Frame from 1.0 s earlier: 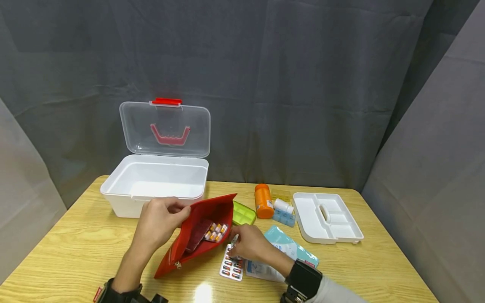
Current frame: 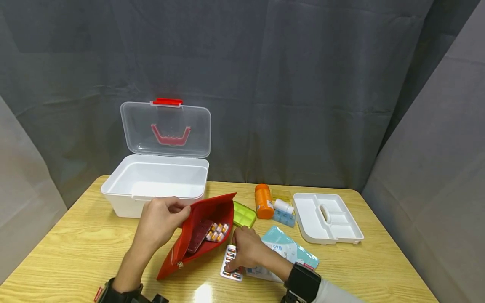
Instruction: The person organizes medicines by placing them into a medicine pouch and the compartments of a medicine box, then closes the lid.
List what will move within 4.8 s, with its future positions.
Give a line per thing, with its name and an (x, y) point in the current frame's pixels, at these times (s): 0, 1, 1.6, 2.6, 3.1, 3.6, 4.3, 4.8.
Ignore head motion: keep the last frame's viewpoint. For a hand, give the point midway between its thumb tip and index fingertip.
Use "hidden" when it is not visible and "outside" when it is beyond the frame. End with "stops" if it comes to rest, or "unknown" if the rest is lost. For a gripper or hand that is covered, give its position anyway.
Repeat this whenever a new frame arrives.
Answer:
blister pack of orange capsules: (231, 263) (231, 269) (231, 265) (236, 230) (234, 216) (230, 216) (226, 216) (220, 213)
right hand: (238, 255) (233, 255) (238, 249) (247, 217) (247, 207) (243, 208) stops

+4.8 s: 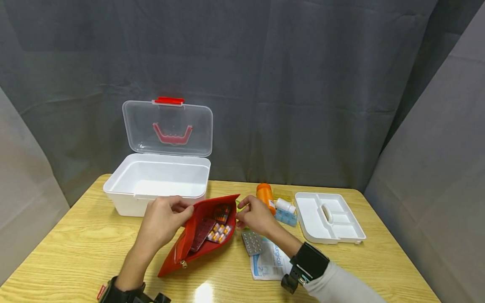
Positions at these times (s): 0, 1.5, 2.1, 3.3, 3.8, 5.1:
small silver blister pack: (253, 243) (247, 240) (249, 234) (244, 222) (243, 221) (213, 235)
right hand: (244, 210) (254, 242) (256, 233) (255, 221) (248, 221) (226, 231)

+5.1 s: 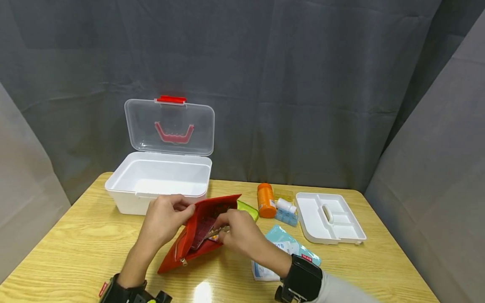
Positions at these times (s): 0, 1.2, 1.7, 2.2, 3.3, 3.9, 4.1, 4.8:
small silver blister pack: (214, 233) (203, 247) (203, 248) (208, 246) stops
right hand: (228, 230) (217, 243) (218, 241) (229, 233) (271, 241) (276, 250) stops

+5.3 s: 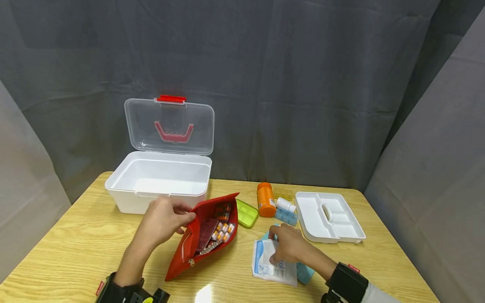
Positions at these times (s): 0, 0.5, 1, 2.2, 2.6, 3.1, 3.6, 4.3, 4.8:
white surgical dressing packet: (274, 263) (275, 262) (275, 263) (273, 244) (269, 217) (243, 221) (223, 223) (216, 229) (214, 232)
right hand: (277, 249) (278, 248) (279, 248) (283, 226) (281, 203) (259, 205) (241, 211) (233, 219) (232, 223)

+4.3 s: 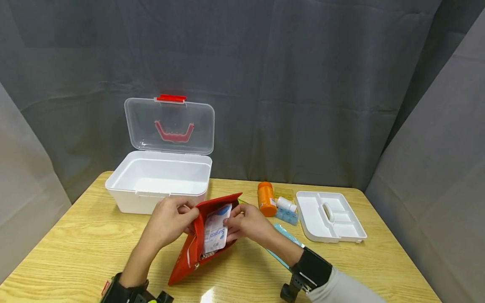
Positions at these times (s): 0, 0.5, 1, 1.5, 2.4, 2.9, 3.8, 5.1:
teal sachet: (288, 244) (288, 244) (288, 244) (288, 244) (289, 253) (290, 253) (291, 255) (285, 262)
right hand: (233, 219) (232, 223) (240, 217) (262, 213) (293, 239) (293, 240) (294, 243) (291, 244)

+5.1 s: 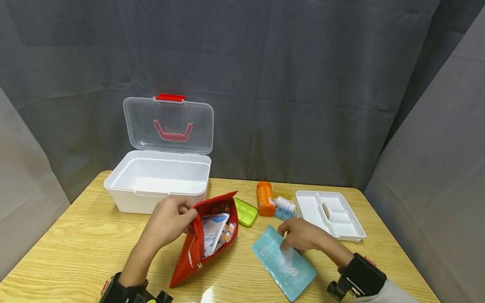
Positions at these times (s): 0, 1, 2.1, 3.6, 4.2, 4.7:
teal sachet: (284, 263) (262, 232) (224, 224) (214, 230) stops
right hand: (290, 244) (272, 219) (240, 214) (247, 203) (249, 214) (256, 224)

